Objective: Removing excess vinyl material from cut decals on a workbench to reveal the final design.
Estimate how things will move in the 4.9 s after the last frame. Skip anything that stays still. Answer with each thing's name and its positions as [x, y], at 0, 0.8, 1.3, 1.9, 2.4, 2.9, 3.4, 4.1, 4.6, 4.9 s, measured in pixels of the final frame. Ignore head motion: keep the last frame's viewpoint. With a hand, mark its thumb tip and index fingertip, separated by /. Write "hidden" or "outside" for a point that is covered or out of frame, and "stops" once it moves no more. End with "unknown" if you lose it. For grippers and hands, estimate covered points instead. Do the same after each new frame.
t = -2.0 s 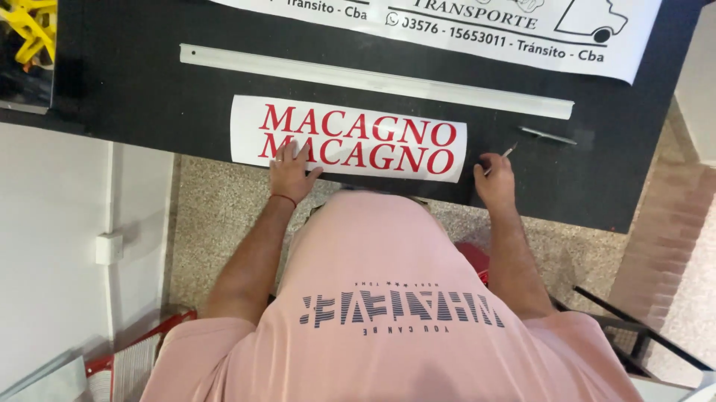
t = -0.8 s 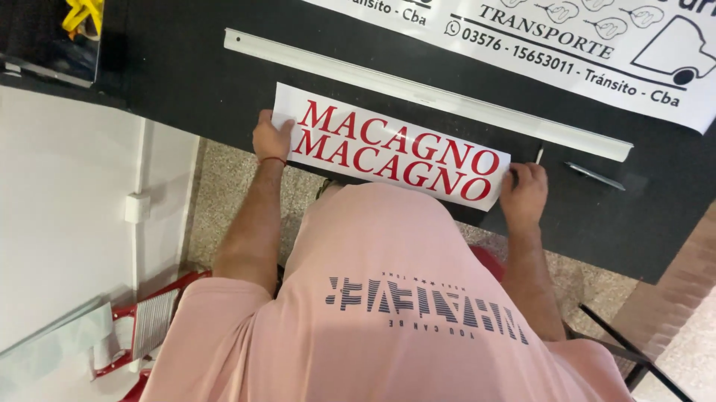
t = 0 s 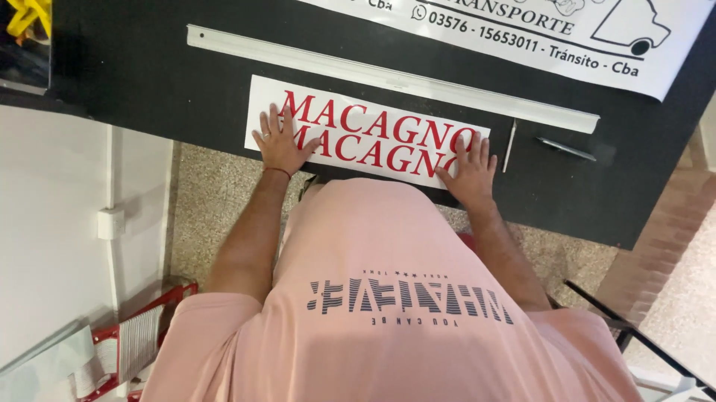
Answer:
white sheet with red MACAGNO lettering: [367, 133] [364, 133] [389, 127] stops
left hand: [320, 139]/[287, 108] [354, 152]/[346, 111] [398, 194]/[426, 172] [458, 315]/[481, 314] [508, 347]/[520, 340] outside/[553, 395] outside outside/[563, 373] [573, 393]/[572, 384] [572, 388]/[573, 381]
right hand: [434, 169]/[458, 137] [461, 197]/[478, 183] [420, 305]/[432, 305] [393, 386]/[401, 386] outside outside outside outside outside outside

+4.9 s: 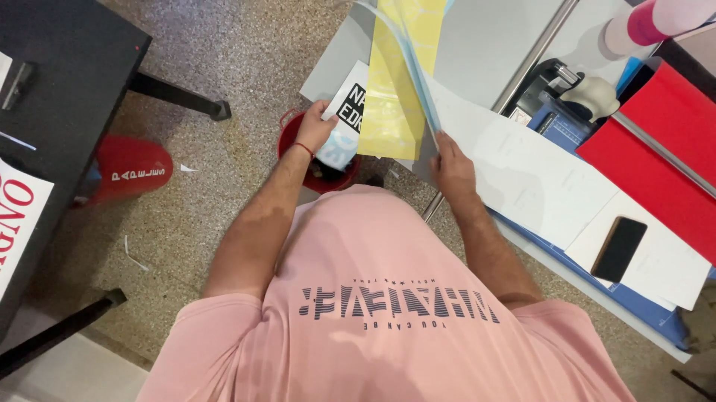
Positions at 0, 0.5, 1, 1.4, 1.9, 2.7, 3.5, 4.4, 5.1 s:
yellow vinyl sheet: [397, 76] [397, 76] [397, 76] [382, 83] [314, 95] outside outside outside outside
small black and white licence number sticker: [352, 100] [361, 106] [360, 110] [341, 116] [278, 134] hidden hidden outside outside
long white backing paper sheet: [416, 78] [441, 74] [462, 74] [459, 75] [420, 61] [27, 295] hidden hidden hidden
left hand: [338, 114]/[336, 108] [337, 122]/[340, 105] [380, 131]/[324, 100] [355, 133]/[325, 110] [284, 143]/[279, 132] outside outside outside outside
right hand: [437, 157]/[437, 132] [457, 147]/[456, 123] [451, 147]/[465, 125] [454, 149]/[461, 126] [435, 156]/[429, 136] [129, 189]/[124, 215] outside outside outside

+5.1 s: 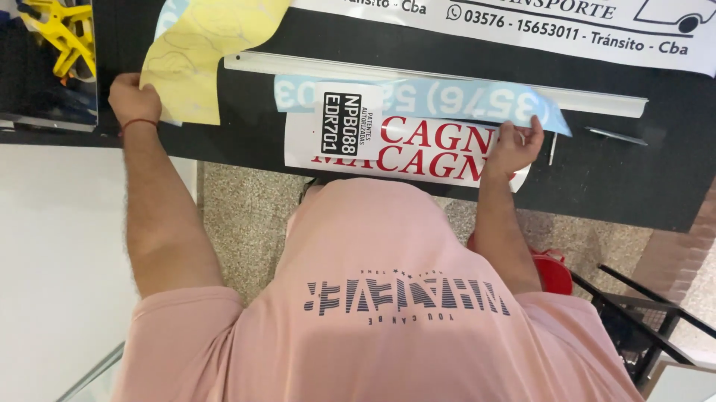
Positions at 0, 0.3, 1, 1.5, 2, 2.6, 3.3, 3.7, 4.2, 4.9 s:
yellow vinyl sheet: [201, 45] [192, 55] [223, 63] [223, 63] [223, 63] [224, 28] [190, 43] [197, 43] [324, 32] [371, 44]
light blue MARTINI decal strip: [168, 17] [167, 27] [163, 54] stops
small black and white licence number sticker: [347, 123] [347, 123] [340, 128] [344, 120] [328, 129] [319, 114] stops
left hand: [143, 86]/[145, 77] [157, 96]/[123, 86] [341, 150]/[319, 107] [348, 175]/[334, 111] [340, 180]/[321, 119] [255, 105]/[202, 101] [180, 92]/[130, 88] [184, 77]/[139, 67] [246, 63]/[212, 34] [291, 40]/[282, 25]
right hand: [510, 120]/[535, 117] [511, 123]/[530, 118] [471, 143]/[488, 123] [466, 148]/[487, 124] [453, 149]/[479, 120] [460, 141]/[483, 118] [440, 148]/[456, 124] [413, 158]/[425, 129] [418, 137]/[426, 112] [454, 78]/[461, 64]

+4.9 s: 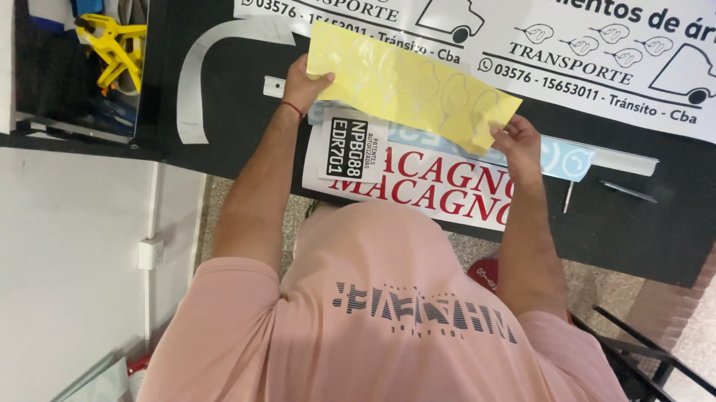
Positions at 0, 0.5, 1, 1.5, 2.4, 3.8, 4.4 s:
yellow vinyl sheet: [412, 87] [421, 65] [414, 71] stops
light blue MARTINI decal strip: [201, 47] [203, 36] [205, 51] [433, 207] [453, 187] stops
left hand: [334, 75]/[327, 60] [283, 51]/[275, 26] [253, 40]/[258, 41] [425, 190]/[411, 174] [358, 169]/[345, 164] [342, 168]/[341, 162] [347, 169]/[346, 167]
right hand: [491, 126]/[496, 113] [511, 90]/[515, 78] [503, 93]/[510, 77] [481, 172]/[424, 165] [534, 185]/[540, 183] [539, 200]/[550, 192] [538, 202]/[547, 196]

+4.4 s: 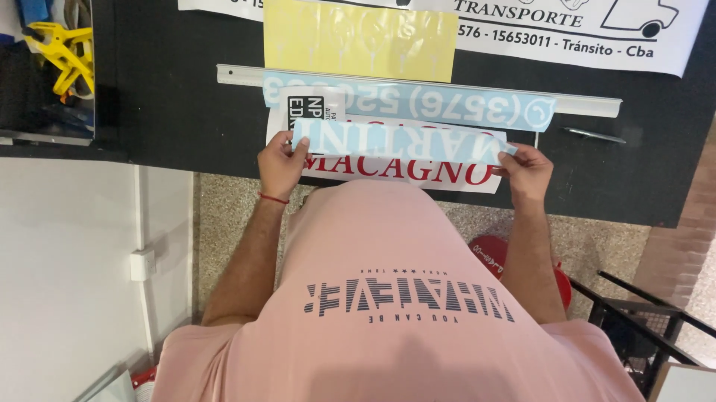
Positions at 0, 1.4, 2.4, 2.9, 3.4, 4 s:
light blue MARTINI decal strip: [401, 142] [455, 129] outside outside outside outside
left hand: [302, 139]/[302, 138] [351, 138]/[349, 136] outside outside outside outside
right hand: [500, 154]/[508, 146] [567, 141]/[571, 138] outside [642, 100]/[651, 84] stops

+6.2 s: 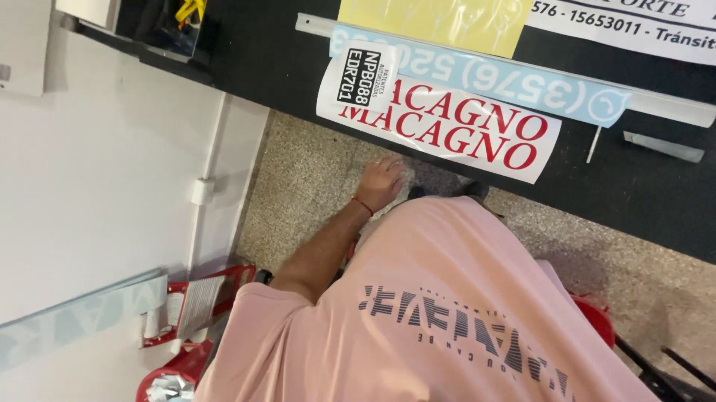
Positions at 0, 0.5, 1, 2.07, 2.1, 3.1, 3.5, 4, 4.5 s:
yellow vinyl sheet: [434, 20] [434, 20] [434, 20] [434, 20] [434, 20] outside [411, 28] [406, 25] [406, 25]
large white TRANSPORTE banner: [621, 25] [621, 25] [621, 25] outside outside outside outside stops
long metal ruler: [509, 65] [509, 65] [509, 65] [509, 65] [509, 65] [509, 65] [509, 65] [449, 106] [473, 86]
left hand: [402, 180]/[404, 169] [402, 181]/[403, 169] [413, 162]/[407, 138] outside outside outside [348, 16]/outside [375, 151]/[379, 109] [375, 153]/[384, 108]

